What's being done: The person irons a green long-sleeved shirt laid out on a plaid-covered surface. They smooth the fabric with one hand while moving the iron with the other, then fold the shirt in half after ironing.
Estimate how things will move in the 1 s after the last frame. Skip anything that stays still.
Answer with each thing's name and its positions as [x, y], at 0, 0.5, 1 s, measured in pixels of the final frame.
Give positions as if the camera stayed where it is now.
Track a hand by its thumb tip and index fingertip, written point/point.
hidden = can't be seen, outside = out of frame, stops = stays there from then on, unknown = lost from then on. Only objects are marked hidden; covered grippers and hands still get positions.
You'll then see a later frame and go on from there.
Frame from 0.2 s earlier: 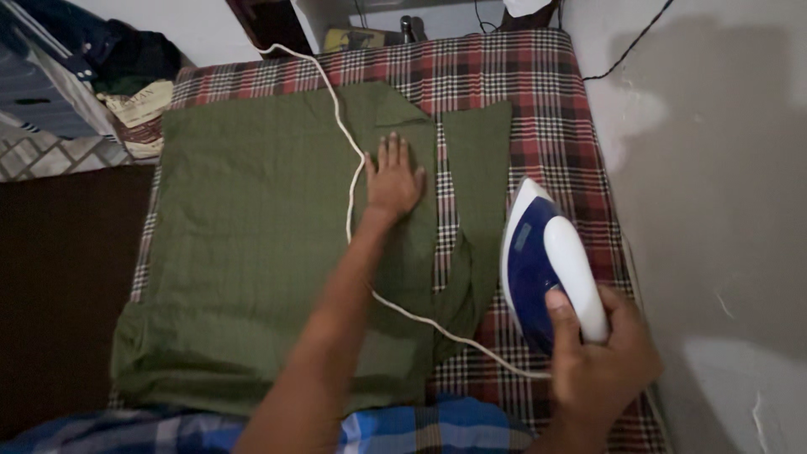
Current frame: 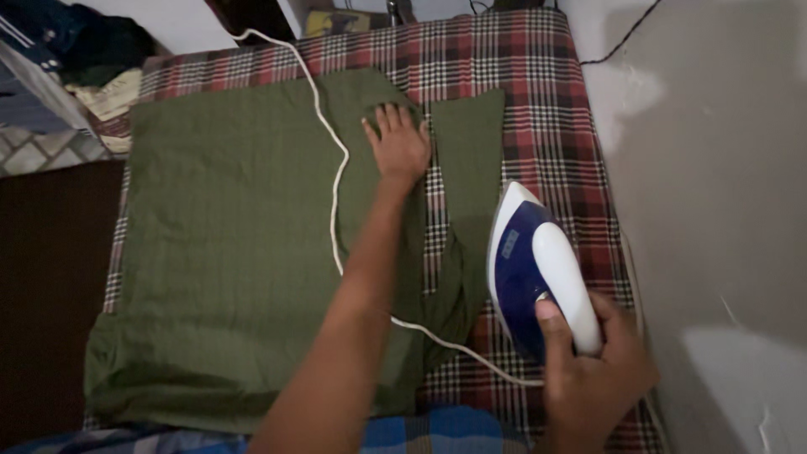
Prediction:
blue and white iron: [538, 270] [530, 264] [473, 255]
left hand: [424, 125]/[398, 105] [455, 125]/[444, 89] [167, 334]/[156, 291]
right hand: [542, 305]/[580, 302] [535, 290]/[567, 288] [476, 284]/[521, 274]

